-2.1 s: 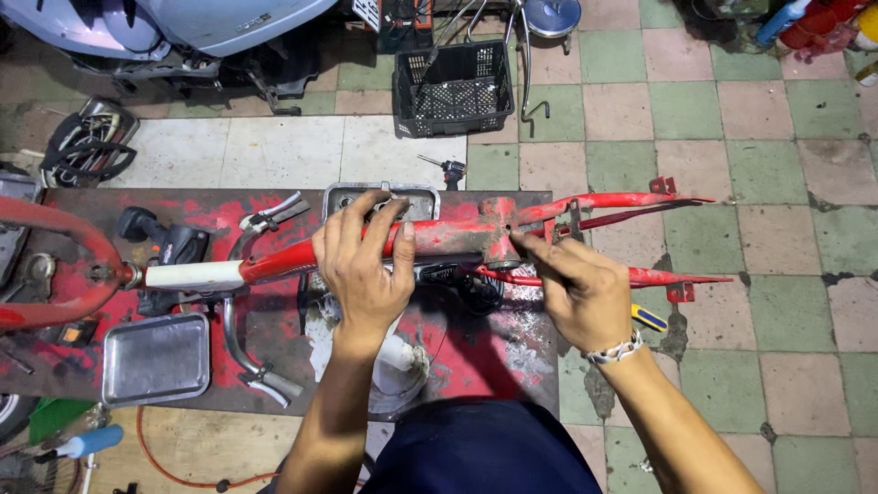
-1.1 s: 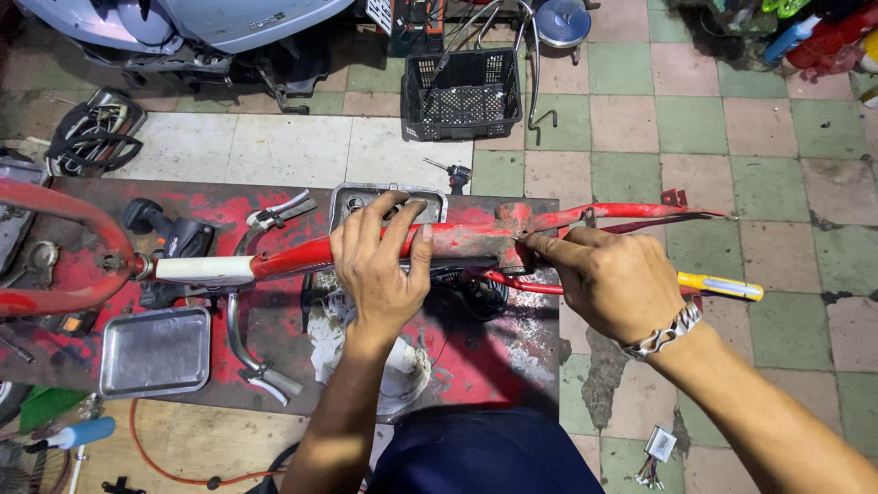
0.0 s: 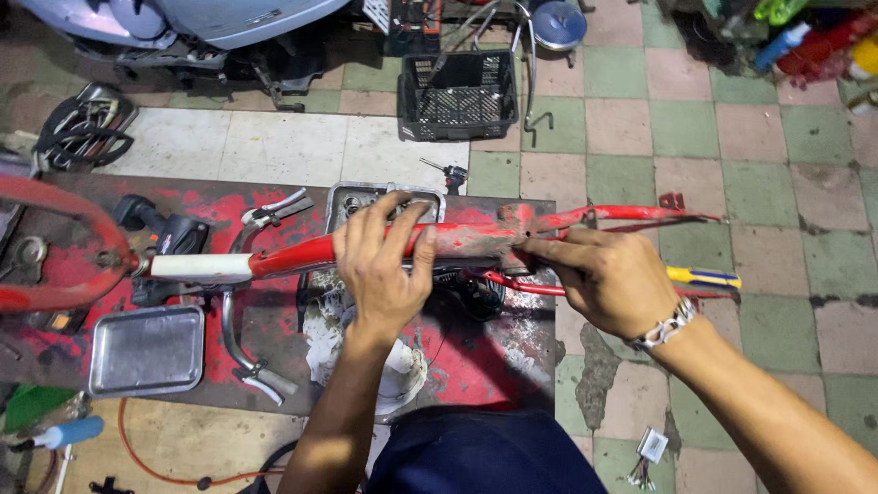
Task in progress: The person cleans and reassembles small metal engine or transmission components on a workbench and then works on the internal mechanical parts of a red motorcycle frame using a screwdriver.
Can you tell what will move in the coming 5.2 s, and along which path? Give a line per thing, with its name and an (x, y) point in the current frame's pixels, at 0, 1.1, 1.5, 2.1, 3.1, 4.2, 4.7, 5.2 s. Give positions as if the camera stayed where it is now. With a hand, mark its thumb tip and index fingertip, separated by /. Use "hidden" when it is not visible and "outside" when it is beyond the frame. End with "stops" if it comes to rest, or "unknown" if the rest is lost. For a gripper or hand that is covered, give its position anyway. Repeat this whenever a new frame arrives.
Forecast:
yellow and blue screwdriver: (685, 276) (660, 314) (538, 283) (497, 286) (477, 287) (485, 280) (496, 274) (497, 276)
red bike frame: (444, 243) (453, 233) (459, 229) (464, 210) (468, 214) (462, 212) stops
left hand: (435, 228)/(424, 202) (438, 227)/(428, 202) (439, 226)/(427, 199) (444, 231)/(426, 192) (441, 242)/(421, 199) stops
right hand: (557, 269)/(523, 242) (548, 269)/(521, 240) (537, 292)/(537, 250) (495, 268)/(503, 233) (481, 268)/(495, 241) (480, 270)/(494, 253) (480, 272)/(492, 257) (486, 269)/(498, 253)

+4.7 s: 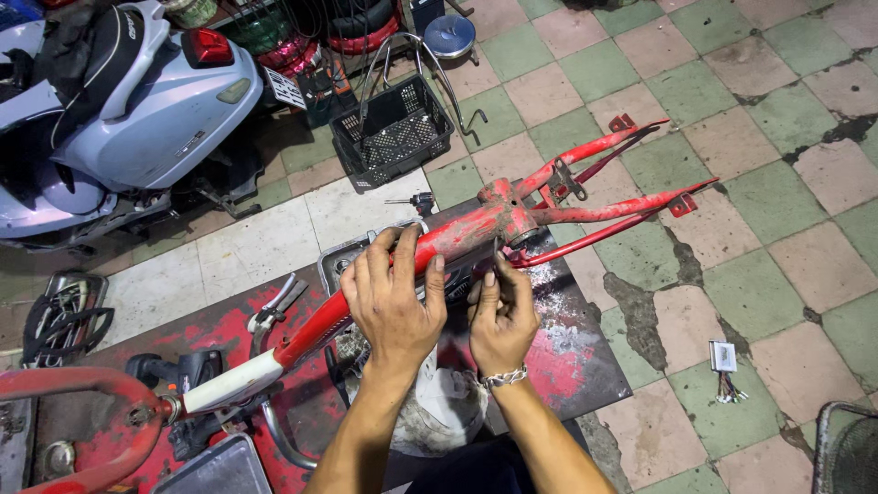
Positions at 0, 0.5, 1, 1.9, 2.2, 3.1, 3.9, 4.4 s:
yellow and blue screwdriver: (499, 274) (502, 275) (512, 283) (477, 297) hidden hidden hidden hidden
red bike frame: (449, 242) (446, 241) (447, 240) (424, 210) stops
left hand: (441, 256)/(412, 225) (442, 255)/(413, 225) (440, 258)/(411, 226) (435, 334)/(429, 318) (402, 391)/(402, 402) outside outside outside
right hand: (484, 278)/(490, 261) (488, 272)/(494, 255) (500, 284)/(507, 267) (474, 301)/(471, 296) (436, 329)/(438, 307) outside outside outside

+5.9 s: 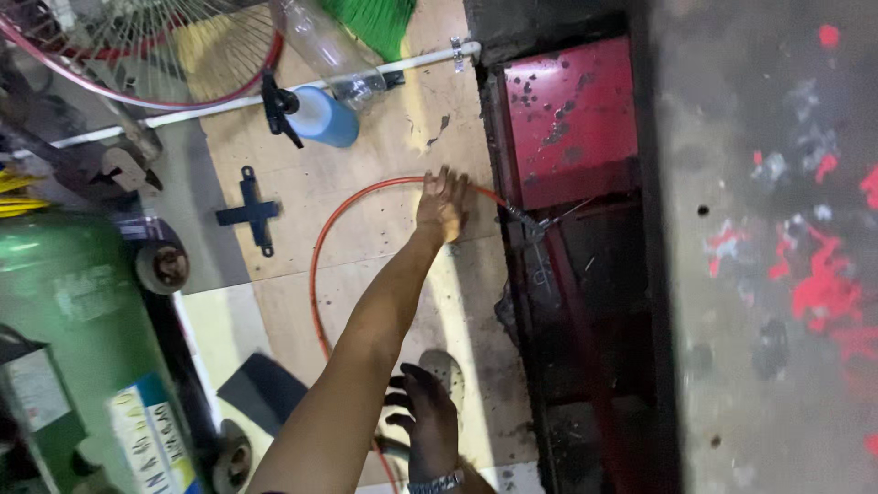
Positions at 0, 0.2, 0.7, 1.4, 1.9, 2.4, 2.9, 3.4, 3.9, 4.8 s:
air blow gun with orange hose: (528, 224) (512, 245) outside hidden hidden hidden hidden hidden hidden hidden
left hand: (461, 218)/(457, 185) (477, 256)/(479, 245) outside outside unknown
right hand: (415, 379)/(405, 366) (448, 391)/(430, 381) outside unknown

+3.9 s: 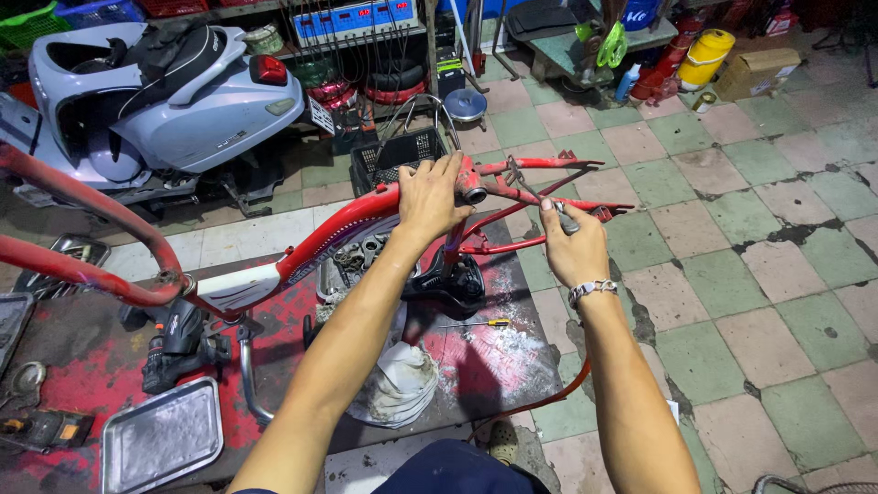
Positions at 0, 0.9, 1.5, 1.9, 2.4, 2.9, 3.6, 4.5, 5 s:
red bike frame: (384, 204) (403, 199) (381, 230) (401, 218) stops
air blow gun with orange hose: (561, 217) (636, 209) (660, 257) (627, 282) (584, 290) (577, 288) (574, 292) (564, 264) (550, 263)
left hand: (472, 216)/(457, 150) (568, 238)/(560, 204) (558, 247)/(549, 212) (543, 269)/(531, 247) (473, 251)/(469, 241) (479, 252)/(479, 248) (468, 237)/(472, 241) (434, 232)/(398, 202) (458, 211)/(437, 169)
right hand: (544, 203)/(549, 217) (623, 201)/(615, 223) (649, 256)/(636, 256) (621, 281)/(602, 264) (574, 291)/(559, 270) (565, 288)/(554, 269) (562, 292)/(550, 266) (553, 266)/(541, 247) (538, 261)/(534, 241)

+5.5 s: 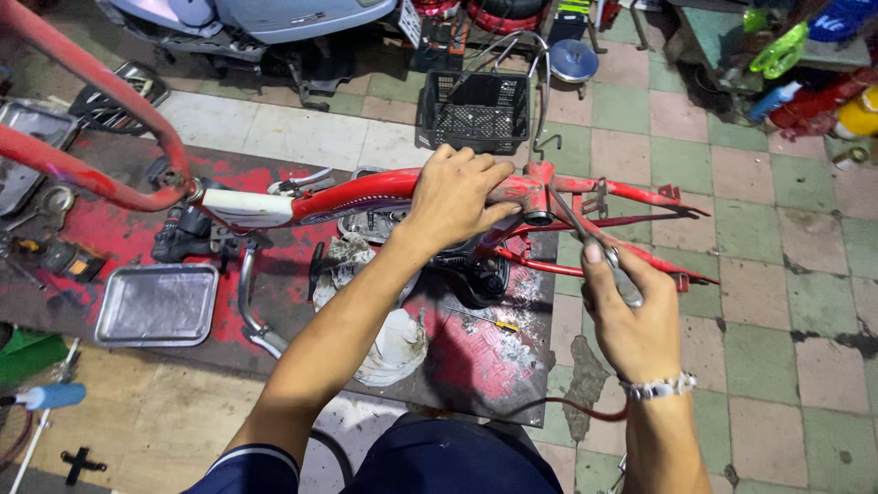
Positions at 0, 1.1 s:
red bike frame: (409, 188) (473, 156)
air blow gun with orange hose: (609, 263) (524, 300)
left hand: (515, 211)/(508, 171) (464, 273)/(462, 287)
right hand: (589, 254)/(584, 276) (528, 302)/(511, 292)

